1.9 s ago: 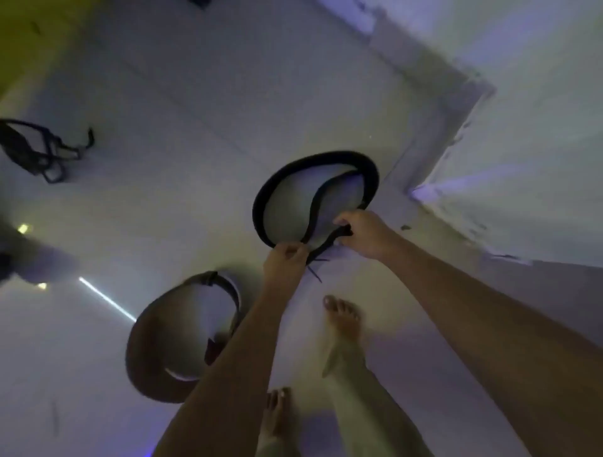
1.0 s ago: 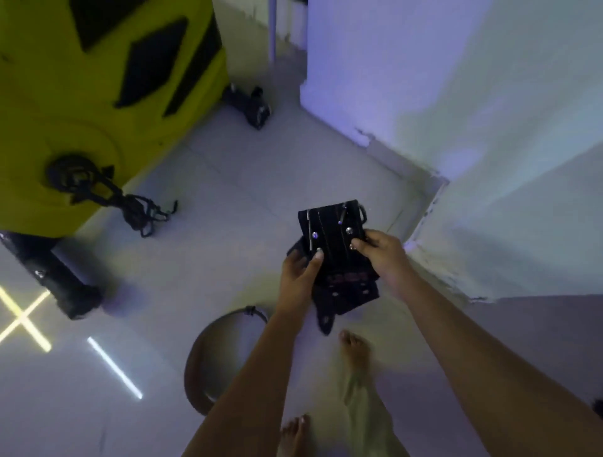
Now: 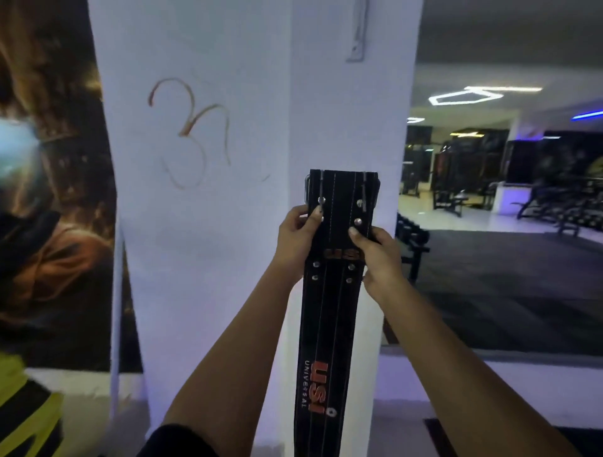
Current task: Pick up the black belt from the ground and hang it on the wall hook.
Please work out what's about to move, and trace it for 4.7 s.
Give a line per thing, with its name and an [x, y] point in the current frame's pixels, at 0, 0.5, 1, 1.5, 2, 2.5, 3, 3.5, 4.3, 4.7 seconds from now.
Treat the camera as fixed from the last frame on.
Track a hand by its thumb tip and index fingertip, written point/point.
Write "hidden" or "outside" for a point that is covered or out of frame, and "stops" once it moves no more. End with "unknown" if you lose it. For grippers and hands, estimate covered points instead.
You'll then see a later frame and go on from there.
black USI weightlifting belt: [329, 325] [368, 269] [370, 263] [373, 250] [379, 256] [381, 259] [384, 257] [380, 254] [382, 255] [381, 264]
left hand: [320, 210]/[322, 212] [365, 145]/[367, 160] [368, 221]/[373, 226] [375, 263]/[373, 255] [380, 259]/[378, 251] [387, 205]/[378, 201] [415, 109]/[406, 110] [407, 106]/[395, 106] [410, 110]/[398, 109] [409, 130]/[400, 117]
right hand: [349, 230]/[351, 226] [395, 163]/[400, 166] [400, 133]/[408, 136] [417, 111]/[425, 119] [421, 118]/[429, 127] [424, 117]/[432, 124] [413, 208]/[422, 202] [391, 272]/[396, 254] [431, 161]/[427, 175] [437, 106]/[433, 119]

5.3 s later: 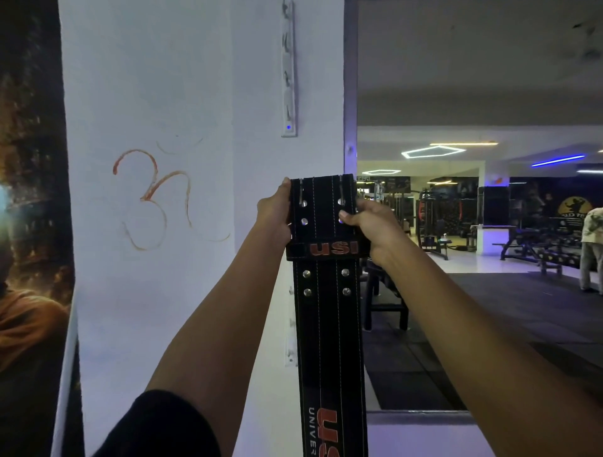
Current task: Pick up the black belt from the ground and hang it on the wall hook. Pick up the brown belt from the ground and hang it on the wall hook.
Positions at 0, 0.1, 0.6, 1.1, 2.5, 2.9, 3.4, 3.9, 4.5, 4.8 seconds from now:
black USI weightlifting belt: [330, 335] [330, 329] [317, 293] [297, 241] [290, 295] stops
left hand: [292, 178]/[301, 193] [294, 179]/[302, 191] [293, 176]/[296, 181] [269, 114]/[271, 127] [261, 253]/[261, 253] outside outside outside outside outside
right hand: [337, 216]/[337, 204] [339, 214]/[338, 205] [342, 172]/[331, 168] [315, 113]/[302, 122] [295, 255]/[291, 255] outside/[198, 455] outside outside outside outside

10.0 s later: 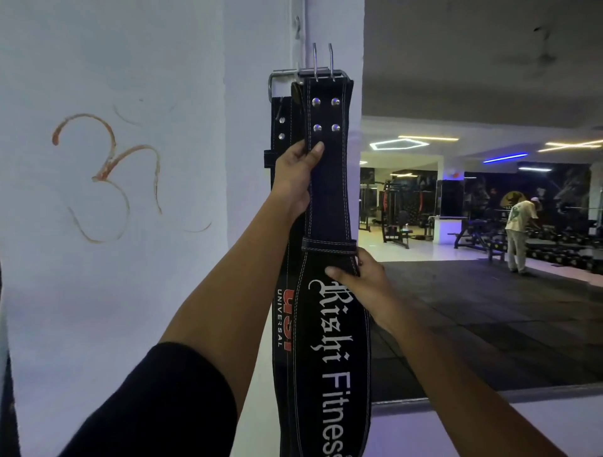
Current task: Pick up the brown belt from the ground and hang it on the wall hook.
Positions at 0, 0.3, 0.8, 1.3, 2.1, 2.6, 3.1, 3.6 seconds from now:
brown and black Rishi Fitness belt: [328, 292] [331, 289] [333, 290] [332, 292] [312, 291] [324, 248] [310, 189] [309, 189]
left hand: [322, 150]/[324, 145] [320, 147]/[323, 144] [321, 147]/[323, 143] [322, 148]/[327, 144] [299, 102]/[295, 108] [290, 60]/[301, 78] [283, 21]/[286, 35] [282, 37]/[283, 42]
right hand: [324, 268]/[332, 247] [334, 287]/[332, 270] [339, 285]/[338, 268] [344, 183]/[336, 177] [325, 95]/[319, 106] [329, 72]/[323, 80] [316, 31]/[318, 27] [314, 42]/[319, 37]

